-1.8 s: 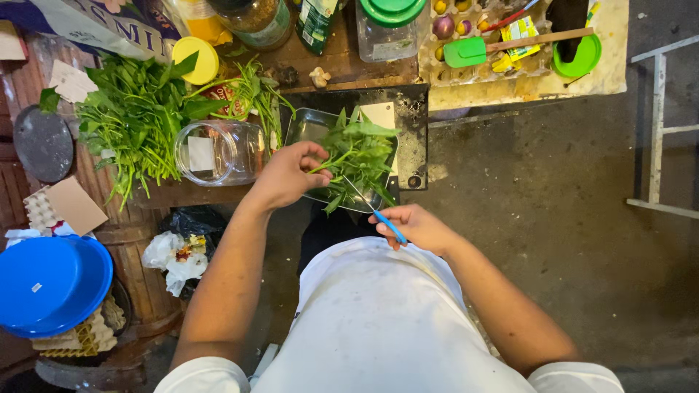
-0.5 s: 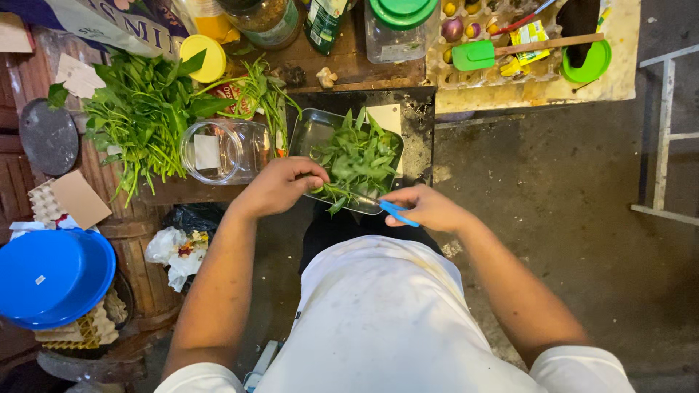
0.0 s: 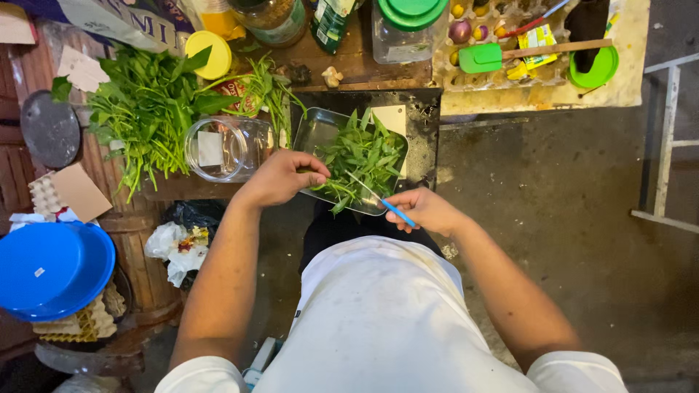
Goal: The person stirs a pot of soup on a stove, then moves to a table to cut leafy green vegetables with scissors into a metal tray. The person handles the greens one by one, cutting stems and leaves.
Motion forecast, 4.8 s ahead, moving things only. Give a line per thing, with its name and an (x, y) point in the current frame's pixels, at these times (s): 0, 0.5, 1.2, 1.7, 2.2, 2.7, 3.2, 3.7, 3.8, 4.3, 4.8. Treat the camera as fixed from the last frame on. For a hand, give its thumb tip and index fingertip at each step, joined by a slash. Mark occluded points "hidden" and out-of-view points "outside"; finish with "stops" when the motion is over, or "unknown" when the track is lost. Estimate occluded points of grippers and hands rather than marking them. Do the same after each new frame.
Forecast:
blue-handled scissors: (381, 201) (388, 197) (379, 206) (381, 210) (374, 206) (363, 193) (378, 196) (380, 195) (379, 190) (389, 193) (380, 193)
leafy green stalk: hidden hidden hidden (112, 100) (166, 71) (342, 158) (345, 163) (292, 144) (276, 126) hidden hidden
long leafy green stalk: hidden hidden hidden hidden hidden hidden hidden hidden hidden (121, 117) (118, 76)
left hand: (322, 180)/(326, 175) (149, 103)/(147, 96) (139, 137)/(128, 135) (157, 120)/(147, 112) (148, 93)/(147, 87) (337, 171)/(334, 160) (331, 179)/(333, 170) (270, 115)/(287, 112) (257, 94)/(268, 92) (145, 129)/(140, 134) (105, 106)/(94, 95)
right hand: (388, 217)/(381, 209) (392, 212)/(389, 208) (382, 221)/(381, 216) (384, 223)/(383, 215) (377, 222)/(376, 213) (361, 207)/(353, 196) (377, 208)/(370, 208) (377, 207)/(371, 207) (377, 204)/(371, 205) (386, 208)/(381, 207) (378, 208)/(373, 206)

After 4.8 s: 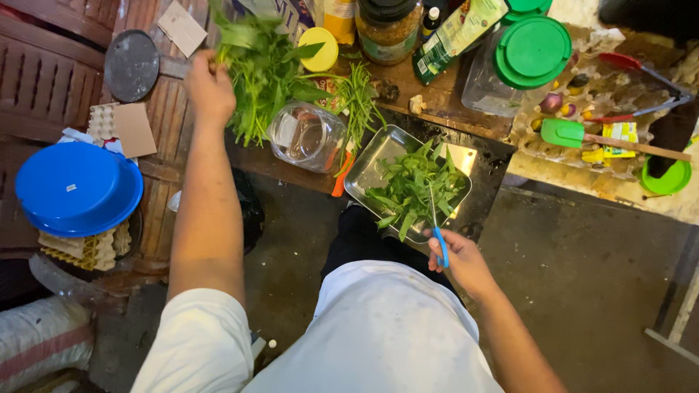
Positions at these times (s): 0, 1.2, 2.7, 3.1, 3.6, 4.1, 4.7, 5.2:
blue-handled scissors: (436, 228) (432, 230) (421, 247) (428, 232) (425, 225) (354, 182) (333, 177) (335, 179)
long leafy green stalk: (238, 44) (395, 188) (401, 200) (405, 198) (326, 133) hidden hidden hidden
branching leafy green stalk: hidden hidden hidden hidden hidden (240, 98) (262, 84) (188, 31)
left hand: (216, 66)/(211, 53) (383, 191)/(394, 193) (404, 204)/(399, 184) (392, 208)/(402, 201) (313, 120)/(302, 105) (241, 108)/(239, 107) (238, 80)/(226, 60) (165, 17)/(175, 13)
right hand: (431, 242)/(422, 238) (429, 245)/(421, 226) (418, 262)/(410, 255) (422, 249)/(418, 240) (420, 240)/(419, 240) (346, 195)/(348, 188) (321, 188)/(329, 183) (322, 191)/(329, 184)

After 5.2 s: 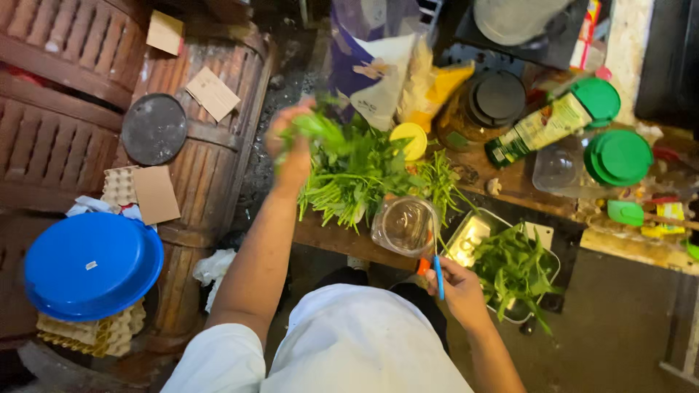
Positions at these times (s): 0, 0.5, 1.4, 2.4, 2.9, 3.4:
blue-handled scissors: (437, 259) (512, 282) (525, 251) (535, 301) (540, 297) (525, 305)
branching leafy green stalk: (313, 131) (468, 213) (458, 183) (462, 179) (456, 180) (545, 254)
left hand: (305, 124)/(309, 118) (482, 208)/(490, 195) (471, 224)/(473, 212) (486, 247)/(489, 244) (464, 212)/(458, 199) (516, 276)/(517, 258)
right hand: (428, 272)/(428, 262) (497, 294)/(494, 279) (516, 254)/(517, 249) (538, 310)/(515, 304) (543, 309)/(522, 302) (529, 318)/(512, 303)

